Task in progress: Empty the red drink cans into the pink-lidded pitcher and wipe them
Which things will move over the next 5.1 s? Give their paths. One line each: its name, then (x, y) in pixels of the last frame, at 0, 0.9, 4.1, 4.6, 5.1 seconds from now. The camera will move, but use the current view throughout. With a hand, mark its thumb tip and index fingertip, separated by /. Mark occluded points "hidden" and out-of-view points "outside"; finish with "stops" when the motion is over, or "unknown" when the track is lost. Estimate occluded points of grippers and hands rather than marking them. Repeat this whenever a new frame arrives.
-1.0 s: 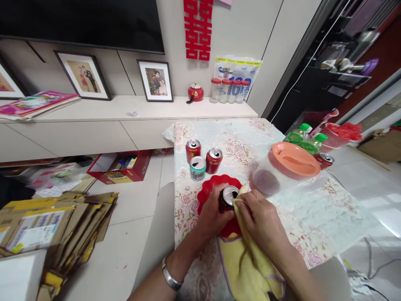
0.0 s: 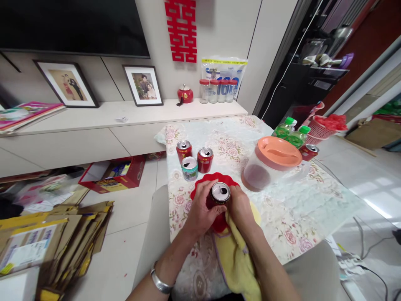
dark red drink can: (219, 196) (219, 197) (236, 219) (233, 220) (233, 215)
yellow cloth: (236, 253) (233, 249) (245, 230) (234, 238) (233, 245)
left hand: (229, 206)/(218, 181) (231, 206)/(217, 180) (230, 212)/(229, 206) (224, 216)/(223, 207) (222, 209)/(227, 199)
right hand: (221, 190)/(225, 193) (234, 191)/(230, 187) (262, 222)/(243, 204) (254, 209)/(232, 222) (252, 205)/(230, 207)

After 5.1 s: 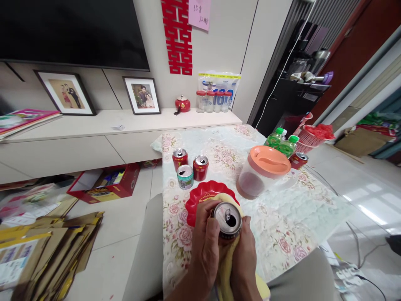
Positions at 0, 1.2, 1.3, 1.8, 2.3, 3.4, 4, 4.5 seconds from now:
dark red drink can: (226, 223) (223, 229) (222, 227) (225, 226) (231, 231) (223, 223) (231, 232) (227, 218)
yellow cloth: (226, 255) hidden hidden (232, 270) (240, 228) (237, 232) (236, 254) (231, 261)
left hand: (215, 217)/(220, 207) (237, 245)/(223, 210) (234, 240)/(223, 208) (239, 242)/(220, 207) (248, 249)/(231, 212) (233, 239)/(217, 201) (243, 248)/(230, 210) (227, 230)/(219, 201)

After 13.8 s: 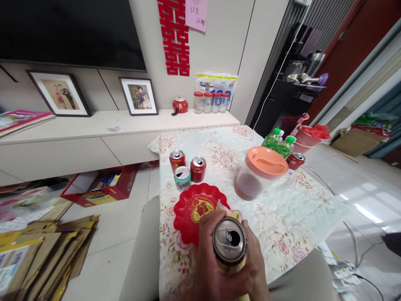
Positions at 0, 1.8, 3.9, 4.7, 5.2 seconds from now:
dark red drink can: (229, 242) (239, 257) (232, 247) (248, 267) (255, 266)
yellow cloth: (237, 263) (237, 222) (246, 228) (246, 222) (245, 219)
left hand: (247, 255)/(225, 214) (245, 270)/(238, 227) (249, 257)/(230, 221) (253, 278)/(250, 232) (273, 277)/(259, 235)
right hand: (243, 219)/(229, 234) (238, 227)/(232, 235) (256, 248)/(242, 229) unknown

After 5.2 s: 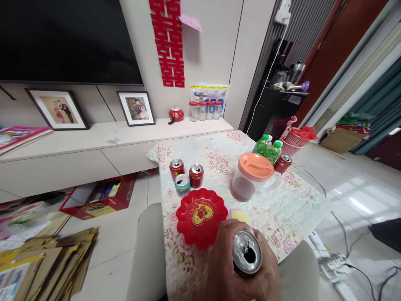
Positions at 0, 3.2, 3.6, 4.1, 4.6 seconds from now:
dark red drink can: (246, 253) (249, 265) (236, 248) (234, 244) (238, 247)
yellow cloth: (240, 217) hidden (251, 273) (247, 272) (252, 247)
left hand: (261, 261)/(249, 229) (260, 281)/(251, 239) (250, 261)/(238, 225) (254, 273)/(228, 218) (255, 273)/(230, 220)

